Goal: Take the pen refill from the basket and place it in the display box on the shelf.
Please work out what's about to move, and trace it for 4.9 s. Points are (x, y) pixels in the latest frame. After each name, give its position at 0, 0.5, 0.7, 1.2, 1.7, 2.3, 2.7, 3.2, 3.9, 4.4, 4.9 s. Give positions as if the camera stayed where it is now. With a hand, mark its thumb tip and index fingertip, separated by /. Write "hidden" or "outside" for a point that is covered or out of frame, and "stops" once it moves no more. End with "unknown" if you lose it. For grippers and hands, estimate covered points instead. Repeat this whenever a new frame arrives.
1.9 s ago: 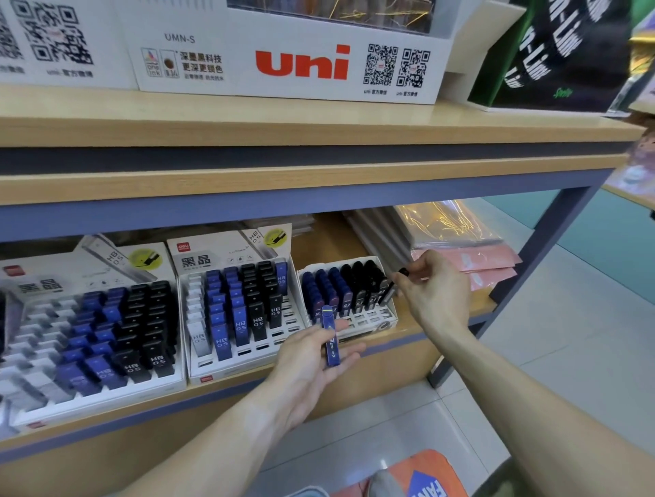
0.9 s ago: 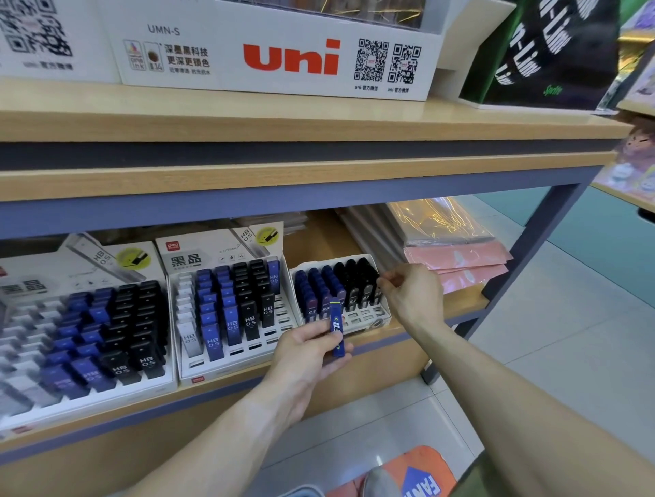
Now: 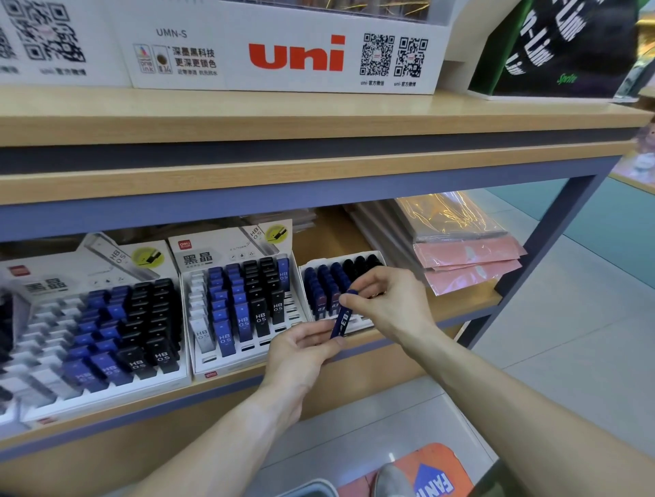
blue refill case: (343, 316) (331, 312) (329, 313) (323, 312) (323, 308) (323, 308) (323, 308) (323, 308) (323, 308) (323, 308) hidden
black refill case: hidden hidden hidden hidden hidden hidden hidden hidden hidden outside (205, 416)
black refill case: hidden hidden hidden hidden hidden hidden hidden hidden outside (243, 494) (189, 380)
left hand: (347, 342)/(335, 323) (329, 353)/(318, 325) (334, 355)/(318, 321) (329, 351)/(317, 317) (272, 484)/(279, 463) outside outside outside outside outside (232, 398)/(234, 387)
right hand: (339, 296)/(353, 291) (332, 292)/(347, 289) (331, 296)/(343, 292) (318, 314)/(322, 297) (304, 495)/(303, 472) outside outside outside outside outside/(260, 481) (201, 361)/(207, 357)

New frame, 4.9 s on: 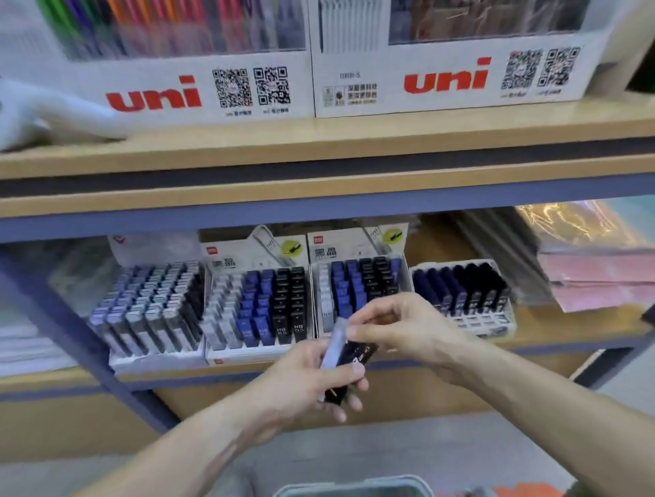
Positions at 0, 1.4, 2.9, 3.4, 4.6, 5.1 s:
black refill case: (346, 375) (307, 310) (372, 327) (455, 312) (509, 296) (480, 304)
black refill case: (335, 344) (343, 325) (359, 309) (415, 326) (447, 330) (451, 328)
left hand: (368, 365)/(367, 358) (343, 316)/(346, 312) (367, 315)/(383, 308) (450, 327)/(452, 318) (453, 345)/(453, 330) (454, 338)/(456, 322)
right hand: (345, 330)/(347, 329) (347, 299)/(342, 286) (382, 297)/(381, 293) (478, 307)/(469, 291) (524, 290)/(527, 277) (489, 303)/(485, 292)

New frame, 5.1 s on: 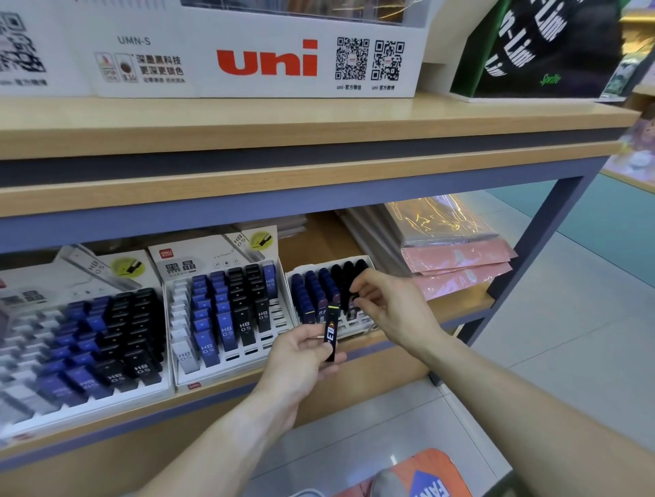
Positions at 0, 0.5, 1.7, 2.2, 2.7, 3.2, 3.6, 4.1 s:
black refill case: (331, 332) (335, 326) (368, 298) (369, 300) (368, 293) (368, 293) hidden hidden
left hand: (326, 347)/(328, 329) (328, 339)/(332, 325) (342, 343)/(350, 317) (343, 345)/(348, 313) (322, 378)/(334, 353) outside outside outside
right hand: (359, 303)/(354, 293) (369, 294)/(364, 280) (379, 296)/(378, 289) (377, 300)/(371, 291) (357, 354)/(352, 338) outside outside outside

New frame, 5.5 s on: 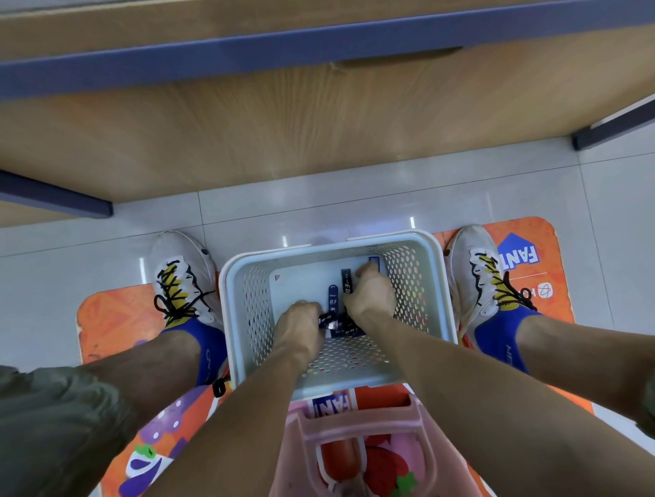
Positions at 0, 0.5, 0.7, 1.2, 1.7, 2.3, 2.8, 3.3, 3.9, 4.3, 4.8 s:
black refill case: (347, 281) (341, 286) (335, 286) (337, 278) (362, 266) hidden hidden hidden hidden hidden hidden
blue refill case: hidden (309, 294) (311, 290) (326, 274) (344, 274) hidden hidden hidden hidden hidden outside
blue refill case: hidden (314, 275) (315, 275) (317, 274) (332, 265) hidden hidden hidden hidden hidden hidden
left hand: (318, 329)/(321, 318) (309, 303)/(302, 301) (313, 290)/(301, 295) (325, 273)/(321, 279) (358, 271)/(354, 270) unknown
right hand: (348, 292)/(363, 275) (337, 296)/(351, 282) (339, 295)/(348, 282) (333, 280)/(339, 269) (364, 278)/(367, 252) unknown

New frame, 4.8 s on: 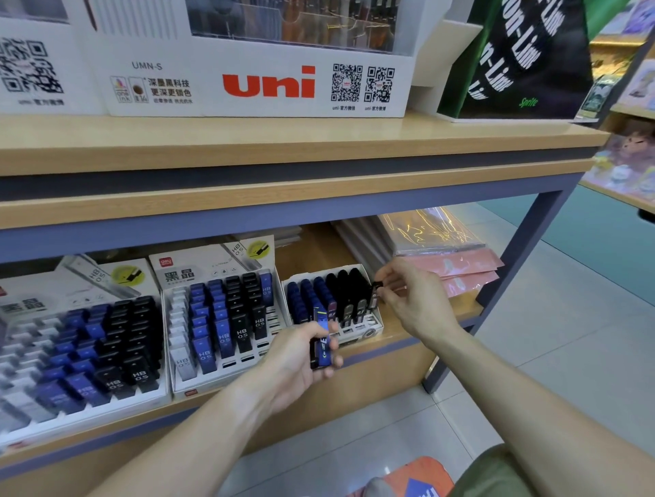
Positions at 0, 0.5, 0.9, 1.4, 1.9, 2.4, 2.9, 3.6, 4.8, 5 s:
black refill case: (375, 296) (372, 309) (371, 307) hidden hidden hidden hidden hidden hidden hidden
blue refill case: (322, 338) (329, 343) (333, 344) (335, 345) (327, 342) (333, 316) (320, 322) (318, 321) (305, 323) (303, 323)
blue refill case: hidden hidden hidden hidden (318, 334) (291, 340) (291, 343) (287, 341) (284, 337) (283, 337)
black refill case: (314, 351) (317, 355) (319, 348) (319, 350) (310, 350) (283, 355) (281, 356) (278, 355) (275, 350) (276, 351)
left hand: (326, 333)/(341, 331) (328, 345)/(346, 337) (337, 349)/(346, 341) (336, 351)/(346, 340) (328, 345)/(338, 344) (297, 354)/(310, 359) (296, 355)/(308, 360) (293, 353)/(306, 357) (289, 349)/(301, 352) (289, 351)/(301, 353)
right hand: (382, 292)/(377, 282) (378, 305)/(373, 297) (380, 304)/(374, 299) (344, 319)/(347, 309) (333, 322)/(331, 311) (338, 296)/(348, 292) (320, 308)/(325, 303) (318, 305)/(320, 307) (317, 307)/(307, 301) (312, 310)/(303, 304)

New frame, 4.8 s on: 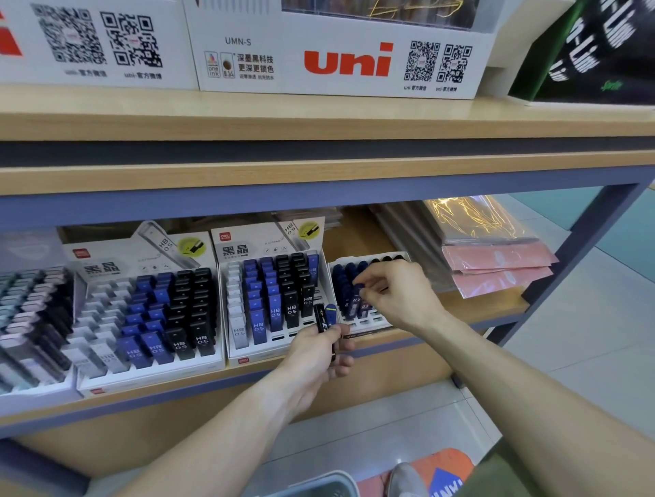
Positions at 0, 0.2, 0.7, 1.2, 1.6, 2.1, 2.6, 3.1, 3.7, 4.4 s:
blue refill case: (332, 316) (330, 316) (334, 315) (368, 320) (371, 311) (382, 301) (380, 303) (380, 301) (376, 299) hidden
black refill case: (322, 328) (323, 328) (326, 328) (346, 329) (344, 327) (341, 337) (340, 335) (339, 335) (348, 330) (368, 315)
left hand: (336, 328)/(347, 332) (336, 329)/(347, 333) (341, 327)/(352, 331) (366, 324)/(383, 330) (365, 321)/(376, 328) (348, 310)/(370, 327) (338, 322)/(369, 331) (338, 321)/(366, 329) (352, 318)/(371, 325) (368, 329)/(361, 309)
right hand: (366, 289)/(356, 283) (361, 292)/(351, 286) (356, 298)/(354, 286) (379, 305)/(378, 294) (385, 296)/(382, 288) (394, 277)/(405, 277) (382, 284)/(387, 280) (386, 287)/(388, 282) (377, 280)/(374, 277) (393, 312)/(391, 300)

